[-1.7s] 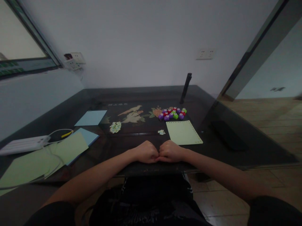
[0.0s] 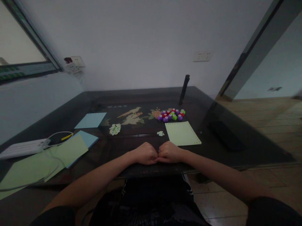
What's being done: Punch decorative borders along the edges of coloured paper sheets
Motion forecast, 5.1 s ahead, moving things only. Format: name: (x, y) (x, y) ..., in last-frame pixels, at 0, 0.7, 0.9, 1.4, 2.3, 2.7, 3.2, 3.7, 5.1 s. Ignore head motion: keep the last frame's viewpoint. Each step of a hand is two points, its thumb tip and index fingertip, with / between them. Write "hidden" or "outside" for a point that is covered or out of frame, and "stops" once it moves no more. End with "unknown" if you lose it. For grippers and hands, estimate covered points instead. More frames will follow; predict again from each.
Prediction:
light green paper sheets with punched borders: (182, 133) (182, 133) (182, 133) (182, 133) (183, 132) (182, 131) (162, 114) (156, 118) (155, 116)
left hand: (158, 160)/(151, 161) (170, 159)/(174, 157) (182, 158)/(185, 150) (180, 157)/(183, 145) (180, 157)/(183, 145) (180, 156)/(183, 145) (154, 114)/(150, 107) (148, 117)/(146, 113) (144, 116)/(145, 114)
right hand: (156, 161)/(162, 159) (183, 120)/(183, 122) (184, 121)/(185, 121) (181, 122)/(183, 122) (185, 122)/(186, 118) (185, 127)/(185, 126) (171, 110)/(170, 108) (163, 115)/(163, 112) unknown

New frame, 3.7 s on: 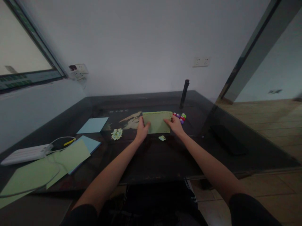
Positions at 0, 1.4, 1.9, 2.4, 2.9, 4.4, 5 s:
light green paper sheets with punched borders: (157, 122) (156, 120) (155, 123) (144, 131) (141, 138) (142, 141) (142, 141)
bunch of small colourful craft punches: (176, 118) (176, 118) (176, 118) (176, 118) (176, 118) (173, 118) (155, 119)
left hand: (150, 121)/(147, 118) (145, 120)/(146, 118) (144, 118)/(146, 116) (135, 127)/(138, 125) (131, 133)/(134, 129) (170, 123)/(171, 115) (154, 124)/(155, 117)

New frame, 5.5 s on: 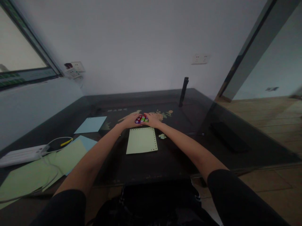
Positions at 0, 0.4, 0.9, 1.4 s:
left hand: (143, 125)/(143, 116) (145, 125)/(144, 116) (143, 122)/(143, 113) (158, 145)/(155, 147)
right hand: (141, 123)/(144, 114) (143, 123)/(144, 114) (146, 119)/(146, 111) (162, 134)/(164, 140)

